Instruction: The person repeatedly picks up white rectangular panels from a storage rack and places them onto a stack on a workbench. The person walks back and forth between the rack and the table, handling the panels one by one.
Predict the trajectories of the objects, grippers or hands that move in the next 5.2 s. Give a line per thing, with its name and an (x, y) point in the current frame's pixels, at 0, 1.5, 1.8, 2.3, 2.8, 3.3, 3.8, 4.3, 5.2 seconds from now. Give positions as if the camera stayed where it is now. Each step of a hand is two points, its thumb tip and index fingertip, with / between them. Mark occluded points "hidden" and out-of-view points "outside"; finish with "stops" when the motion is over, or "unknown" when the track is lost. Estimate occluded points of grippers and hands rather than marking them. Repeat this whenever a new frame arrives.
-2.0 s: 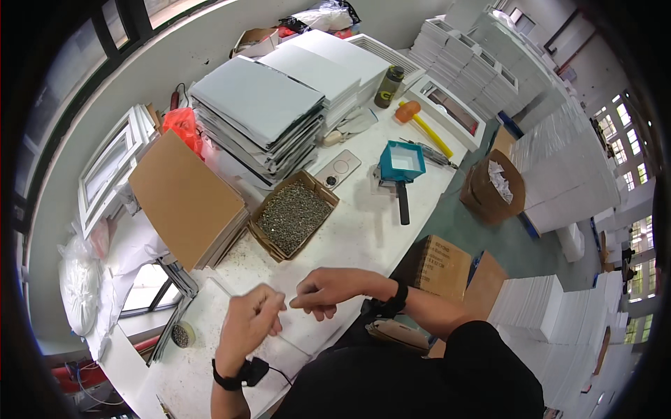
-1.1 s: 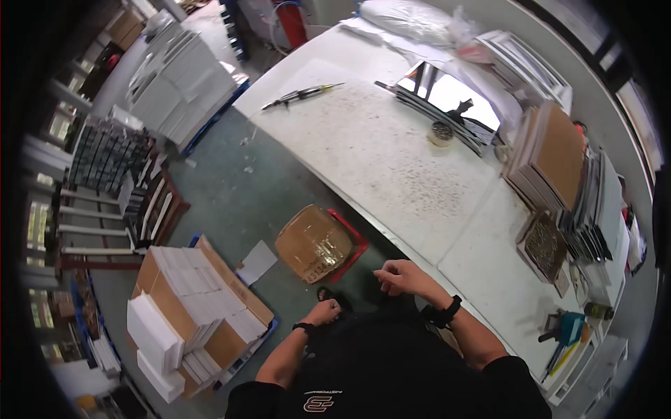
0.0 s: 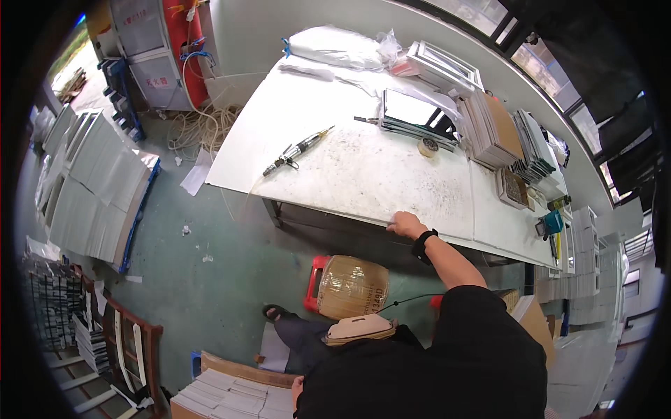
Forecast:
bunch of mirror panels: hidden (87, 325) (87, 325) (87, 325) (87, 325) (89, 326) (91, 326) (89, 321) (91, 312)
left hand: (306, 377)/(306, 377) (131, 335)/(136, 334) (112, 328)/(121, 329) (103, 321)/(109, 321) (92, 333)/(94, 329) (95, 342)/(104, 344) (99, 343)/(108, 345) (97, 342)/(105, 345) (100, 328)/(102, 326)
right hand: (391, 230)/(398, 228) (104, 245)/(109, 244) (80, 267)/(85, 266) (67, 288)/(70, 286) (71, 307)/(74, 304) (78, 317)/(80, 314) (79, 318)/(82, 315) (78, 311)/(81, 311) (83, 312)/(84, 306)

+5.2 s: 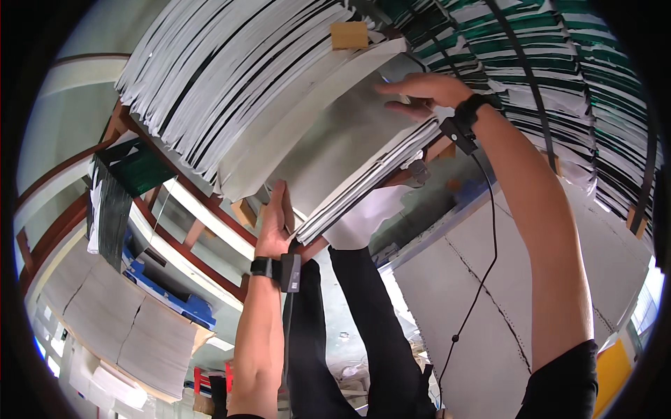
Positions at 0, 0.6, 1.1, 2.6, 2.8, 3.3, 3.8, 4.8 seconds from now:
bunch of mirror panels: (351, 162) (341, 230) (319, 403) outside outside outside outside outside
left hand: (279, 184)/(287, 183) (282, 243)/(279, 233) outside/(257, 409) outside outside outside outside outside
right hand: (386, 86)/(405, 101) (412, 196)/(417, 185) (414, 363)/(398, 360) outside outside outside outside outside

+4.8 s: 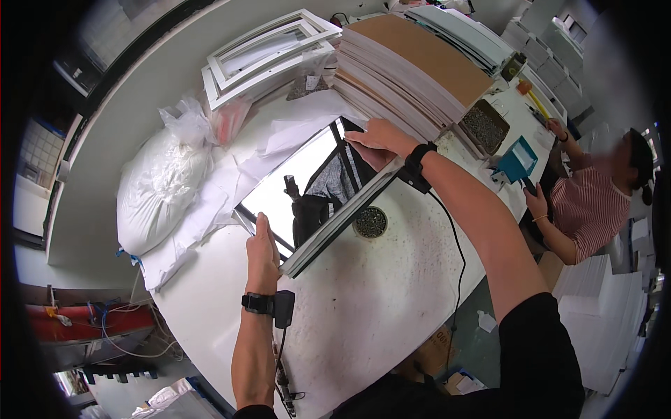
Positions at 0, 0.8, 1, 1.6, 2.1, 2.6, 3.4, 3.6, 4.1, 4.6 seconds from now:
left hand: (255, 213)/(271, 226) (263, 211)/(262, 245) (260, 223)/(255, 251) outside outside outside outside outside outside outside
right hand: (346, 139)/(371, 141) (363, 147)/(381, 164) (367, 148)/(379, 157) (455, 362)/(450, 359) outside outside outside outside outside outside

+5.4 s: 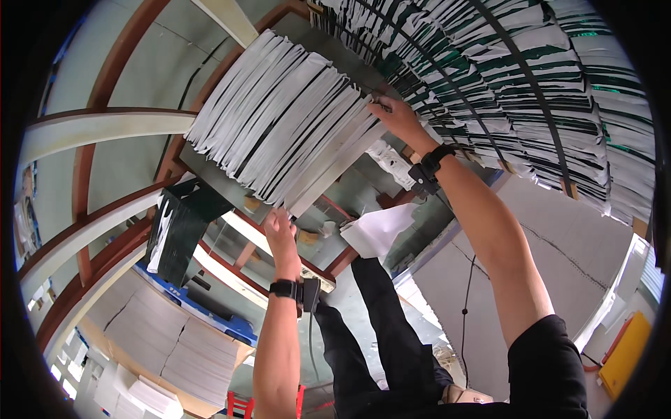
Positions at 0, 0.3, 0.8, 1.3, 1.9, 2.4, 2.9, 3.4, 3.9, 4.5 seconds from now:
bunch of mirror panels covered in white paper: (331, 162) (329, 161) (333, 165) (344, 175) (357, 174) (362, 184) (356, 219) (357, 350) (315, 411) outside
left hand: (281, 213)/(281, 212) (279, 201)/(283, 203) (275, 194)/(278, 202) (275, 196)/(275, 204) (307, 207)/(309, 200) (312, 200)/(323, 199) (318, 236)/(317, 232) (311, 390)/(306, 369) outside outside
right hand: (370, 106)/(378, 103) (371, 107)/(377, 106) (372, 108)/(378, 106) (384, 119)/(386, 115) (393, 114)/(397, 126) (374, 133)/(387, 140) (399, 185)/(404, 178) (407, 311)/(414, 283) (308, 397)/(309, 374) outside

